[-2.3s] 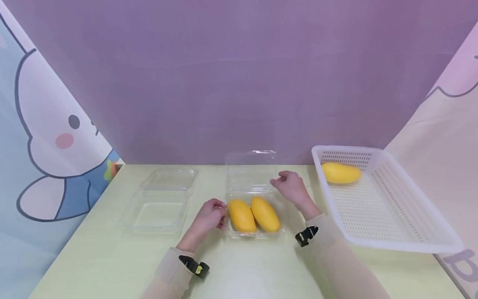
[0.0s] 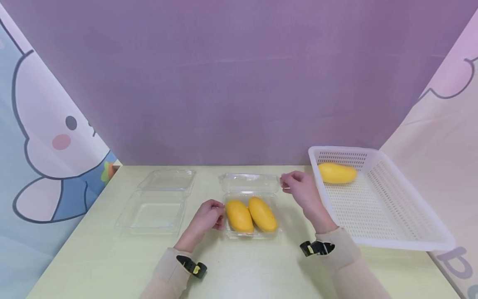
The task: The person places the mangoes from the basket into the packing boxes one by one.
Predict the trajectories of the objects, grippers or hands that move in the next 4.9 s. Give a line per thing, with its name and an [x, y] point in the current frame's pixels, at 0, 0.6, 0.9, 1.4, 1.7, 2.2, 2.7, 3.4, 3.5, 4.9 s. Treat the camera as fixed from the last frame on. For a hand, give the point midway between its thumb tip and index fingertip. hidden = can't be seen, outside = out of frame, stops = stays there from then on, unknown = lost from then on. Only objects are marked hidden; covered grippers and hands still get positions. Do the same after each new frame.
right hand: [281, 177] [282, 194] [281, 202] [278, 208] [278, 209] [278, 209] [280, 220] [279, 234] stops

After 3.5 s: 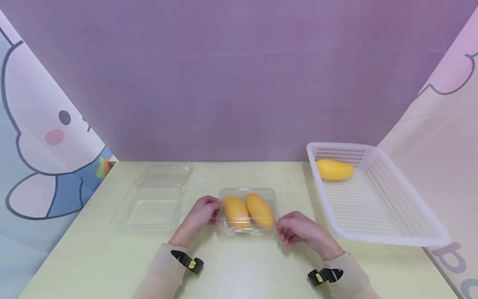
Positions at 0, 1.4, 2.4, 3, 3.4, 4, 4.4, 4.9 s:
clear plastic box with two small mangoes: [249, 211] [248, 211] [250, 209] [253, 205] [254, 205] [257, 203] [259, 201] [263, 196]
left hand: [219, 204] [218, 209] [220, 217] [225, 215] [228, 214] [231, 212] [225, 213] [211, 205]
right hand: [276, 231] [276, 231] [277, 230] [281, 216] [257, 205] [251, 206] [252, 203] [255, 197]

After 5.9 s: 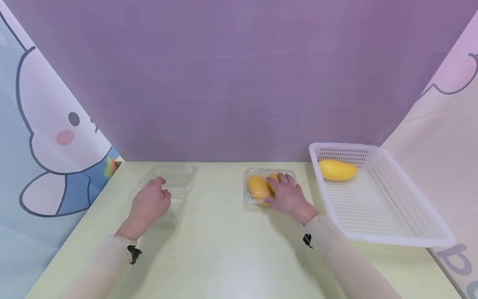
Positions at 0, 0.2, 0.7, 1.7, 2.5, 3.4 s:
clear plastic clamshell box: [159, 199] [159, 199] [159, 199] hidden [174, 200] [183, 200]
left hand: [163, 187] [153, 187] [131, 193] unknown
right hand: [264, 189] [265, 188] [266, 186] [267, 182] [285, 175] [313, 153]

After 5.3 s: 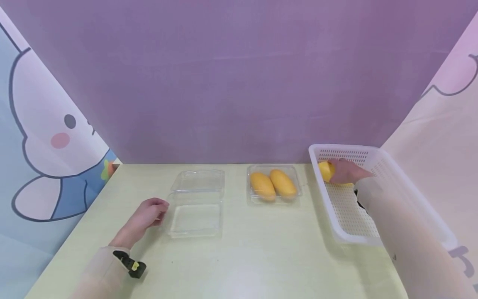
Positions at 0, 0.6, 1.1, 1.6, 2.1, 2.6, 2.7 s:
large yellow mango: [336, 174] [337, 177] [340, 185] [342, 184] [343, 181] [338, 174] [337, 172]
right hand: [328, 174] [327, 176] [329, 184] [331, 181] [332, 173] [329, 163] [329, 162]

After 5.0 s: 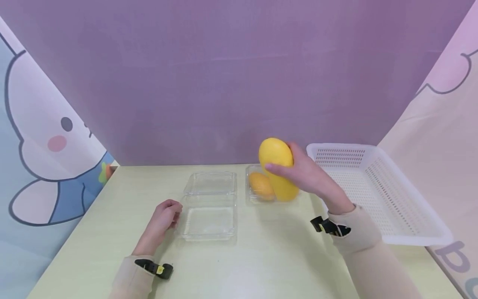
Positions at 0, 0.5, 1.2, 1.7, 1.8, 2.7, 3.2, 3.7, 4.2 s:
large yellow mango: hidden [259, 174] [234, 188] [215, 197] [214, 199] [208, 216] stops

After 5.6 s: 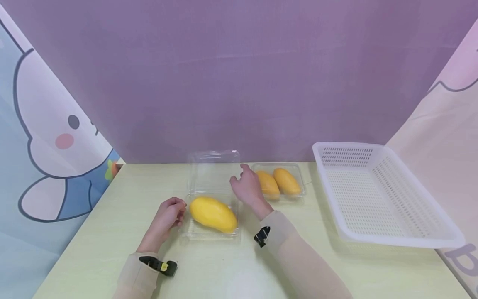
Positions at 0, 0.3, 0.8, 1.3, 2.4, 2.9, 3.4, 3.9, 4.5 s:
clear plastic clamshell box: [214, 201] [213, 201] [213, 202] [214, 204] [213, 211] stops
right hand: [235, 170] [236, 166] [236, 162] [236, 162] [240, 187] [241, 198] [239, 208] [239, 210] [240, 221]

